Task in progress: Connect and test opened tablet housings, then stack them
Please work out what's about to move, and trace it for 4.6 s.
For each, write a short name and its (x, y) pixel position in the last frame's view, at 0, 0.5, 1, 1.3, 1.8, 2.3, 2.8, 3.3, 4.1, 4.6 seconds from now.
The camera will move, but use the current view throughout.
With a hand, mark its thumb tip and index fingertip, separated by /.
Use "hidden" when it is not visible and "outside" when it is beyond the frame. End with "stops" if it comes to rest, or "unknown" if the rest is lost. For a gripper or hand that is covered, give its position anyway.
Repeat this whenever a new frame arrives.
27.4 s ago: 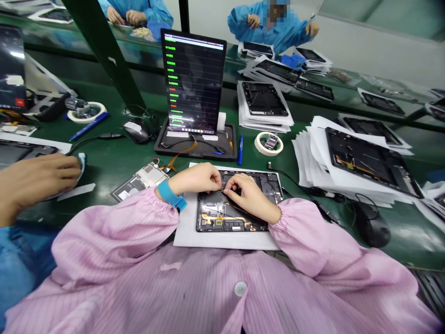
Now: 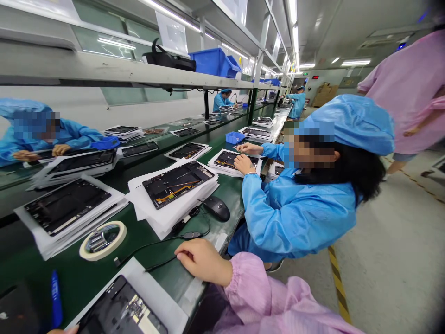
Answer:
black USB test cable: (163, 263) (163, 264) (163, 264) (135, 275) (146, 251) (148, 249) (150, 248) (150, 249) (151, 255) (140, 283)
right hand: (179, 256)/(174, 257) (179, 256)/(174, 257) (179, 253)/(173, 253) (139, 279)/(136, 281) (148, 256)/(152, 250) (149, 255)/(153, 246) (149, 256)/(156, 244) (149, 256)/(156, 244) (149, 254)/(154, 253) (145, 278)/(144, 281)

